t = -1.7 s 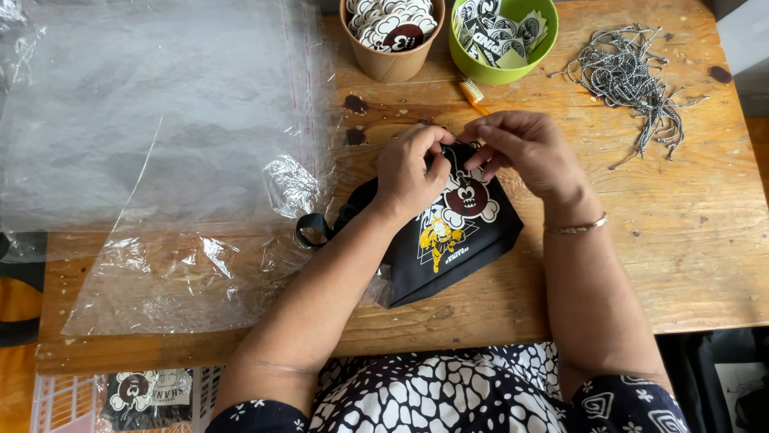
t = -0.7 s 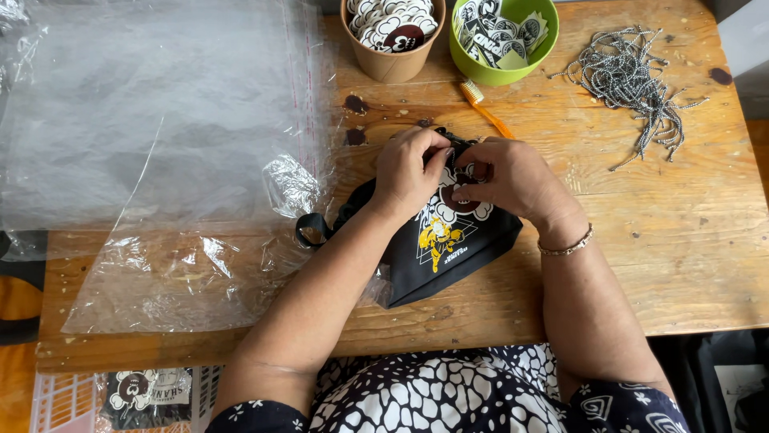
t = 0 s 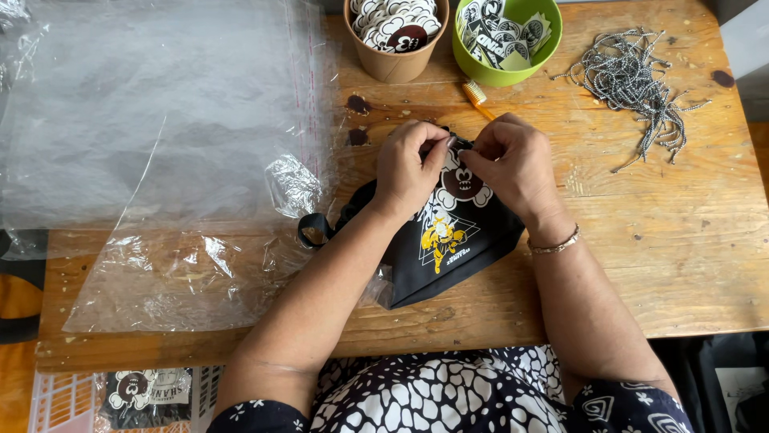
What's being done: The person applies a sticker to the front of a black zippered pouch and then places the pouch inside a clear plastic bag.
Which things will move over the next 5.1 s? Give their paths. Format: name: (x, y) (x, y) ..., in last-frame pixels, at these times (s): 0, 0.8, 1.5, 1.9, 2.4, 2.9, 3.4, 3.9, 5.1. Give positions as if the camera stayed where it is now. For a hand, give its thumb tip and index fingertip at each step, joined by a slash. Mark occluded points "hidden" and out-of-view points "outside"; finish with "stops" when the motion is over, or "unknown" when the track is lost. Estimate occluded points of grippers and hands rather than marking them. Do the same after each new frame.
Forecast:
skull-and-crossbones hang tag: (461, 180) (455, 181) (459, 187) (463, 196) (459, 196) (460, 194) (460, 195) (459, 195) (467, 187)
left hand: (449, 138)/(446, 136) (447, 132)/(448, 131) (445, 131)/(444, 131) (446, 130)/(438, 127) (445, 131)/(445, 129) (449, 152)/(436, 134) (443, 151)/(435, 149) (450, 137)/(442, 140) (452, 146)/(456, 124)
right hand: (465, 155)/(478, 157) (456, 150)/(455, 146) (454, 151)/(454, 145) (455, 157)/(457, 152) (449, 157)/(452, 134) (458, 165)/(457, 146) (457, 162)/(463, 146) (462, 168)/(458, 154) (466, 147)/(468, 144)

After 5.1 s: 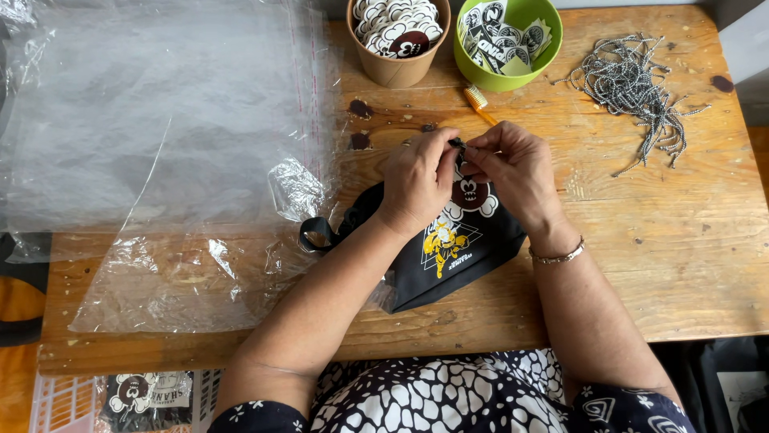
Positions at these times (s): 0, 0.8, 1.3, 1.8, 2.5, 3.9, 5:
skull-and-crossbones hang tag: (469, 191) (461, 191) (458, 191) (458, 192) (455, 195) (470, 175) (471, 170)
left hand: (454, 150)/(458, 129) (454, 152)/(449, 112) (451, 144)/(456, 141) (450, 148)/(453, 148) stops
right hand: (468, 151)/(470, 148) (457, 157)/(454, 148) (457, 156)/(457, 154) (458, 157)/(460, 150) (466, 158)/(465, 150) (460, 151)/(454, 151) (458, 147)/(457, 147)

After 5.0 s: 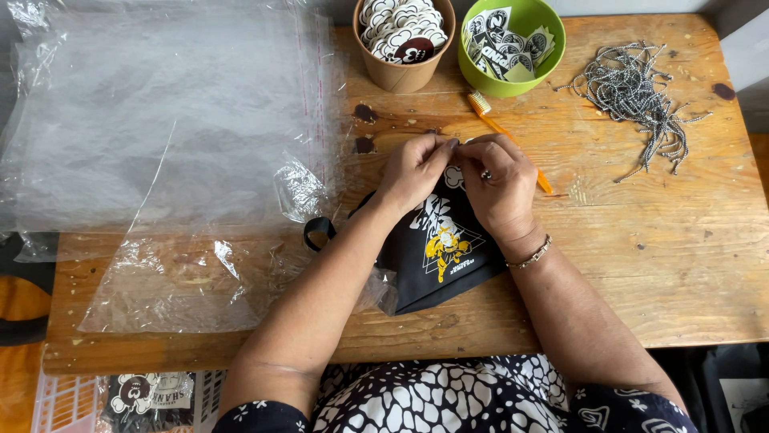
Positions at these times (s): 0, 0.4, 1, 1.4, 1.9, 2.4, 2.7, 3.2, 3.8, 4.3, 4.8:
left hand: (454, 143)/(459, 153) (455, 151)/(456, 139) (454, 151)/(460, 137) (460, 154)/(464, 144) (466, 157)/(465, 144) (451, 141)/(452, 136) (458, 143)/(459, 136) (451, 136)/(450, 137) (441, 135)/(438, 141) (456, 141)/(454, 146) (465, 145)/(458, 146)
right hand: (460, 152)/(460, 151) (454, 155)/(456, 156) (460, 177)/(467, 175) (466, 154)/(471, 161) (470, 140)/(466, 154) (459, 168)/(464, 159) (462, 156)/(464, 139) (459, 145)/(460, 146) (457, 159)/(465, 161) (454, 150)/(462, 148) (452, 156)/(456, 155)

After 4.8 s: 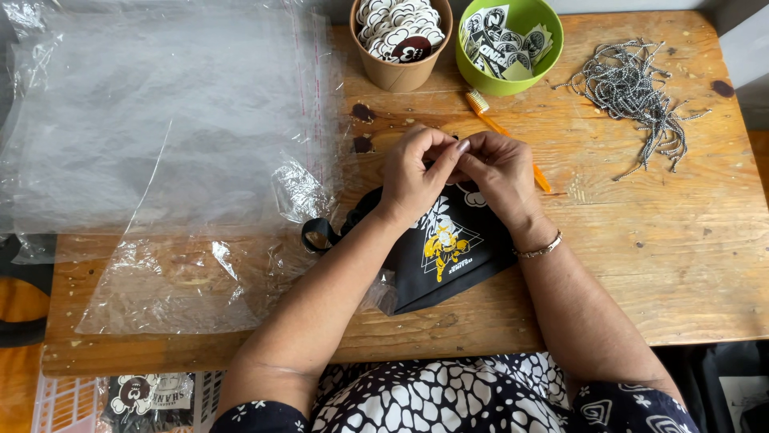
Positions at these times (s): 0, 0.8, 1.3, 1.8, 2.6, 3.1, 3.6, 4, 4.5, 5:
left hand: (463, 143)/(456, 144) (456, 150)/(457, 152) (465, 165)/(465, 148) (454, 156)/(464, 138) (454, 152)/(463, 148) (457, 150)/(466, 148) (455, 151)/(463, 147) (452, 156)/(453, 151) (458, 150)/(468, 143) (456, 149)/(461, 144)
right hand: (451, 154)/(454, 153) (464, 147)/(467, 147) (461, 158)/(467, 153) (468, 151)/(467, 147) (465, 146)/(460, 148) (467, 144)/(460, 146) (463, 143)/(458, 145) (461, 149)/(454, 143) (459, 156)/(455, 149) (459, 147)/(455, 139)

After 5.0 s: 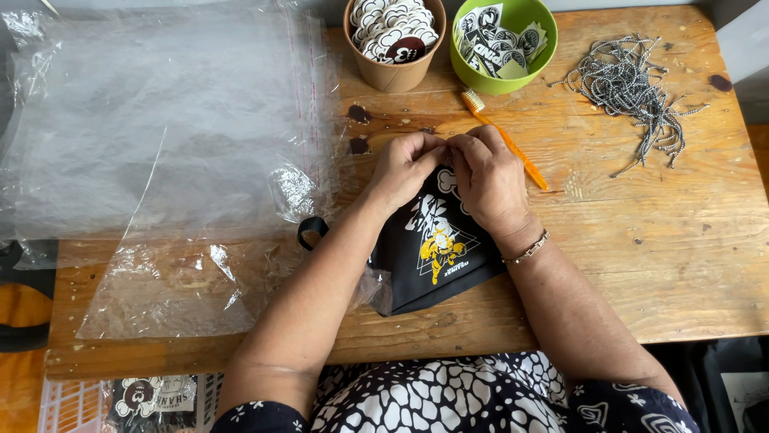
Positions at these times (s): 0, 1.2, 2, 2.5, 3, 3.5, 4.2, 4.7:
left hand: (451, 150)/(457, 145) (449, 165)/(454, 157) (454, 163)/(453, 157) (453, 159)/(460, 148) (452, 153)/(463, 151) (453, 153)/(455, 152) (442, 150)/(444, 149) (443, 154)/(444, 154)
right hand: (454, 148)/(450, 140) (460, 160)/(461, 155) (460, 160)/(463, 159) (457, 154)/(464, 152) (453, 150)/(460, 151) (456, 150)/(463, 150) (465, 165)/(468, 162) (468, 175)/(475, 173)

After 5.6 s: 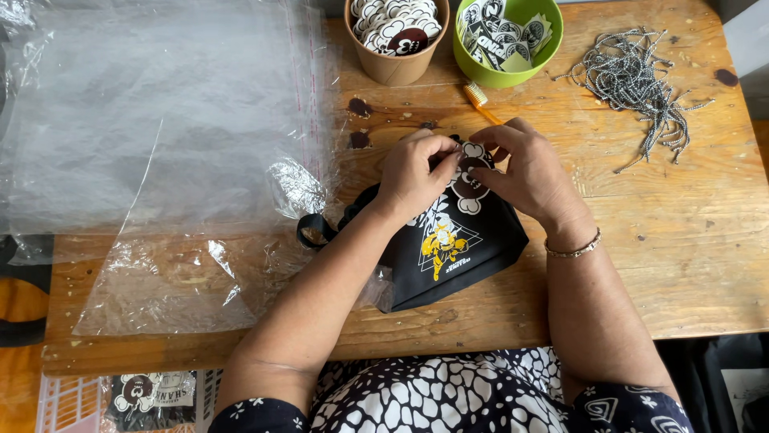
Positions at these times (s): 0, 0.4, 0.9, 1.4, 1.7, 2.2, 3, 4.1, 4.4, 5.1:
black zippered pouch with yellow print: (437, 233) (437, 233) (437, 233) (439, 236) (438, 235) (441, 234) (445, 213) (444, 210) (443, 208) (448, 200)
skull-and-crossbones hang tag: (471, 179) (474, 191) (477, 192) (493, 200) (489, 201) (494, 203) (477, 186) (481, 185) (480, 186) (486, 174)
left hand: (461, 155)/(458, 152) (457, 152)/(460, 146) (451, 172)/(457, 153) (441, 188)/(425, 174) (435, 197)/(423, 180) (447, 245)/(437, 188) (454, 206)/(445, 172) (468, 219)/(434, 162) (468, 223)/(434, 174) (465, 124)/(467, 107)
right hand: (476, 173)/(476, 138) (477, 187)/(474, 152) (475, 171)/(483, 139) (489, 177)/(494, 166) (478, 188)/(497, 176) (473, 213)/(493, 184) (466, 201)/(476, 192) (473, 195)/(485, 188) (473, 194)/(482, 187) (512, 32)/(519, 35)

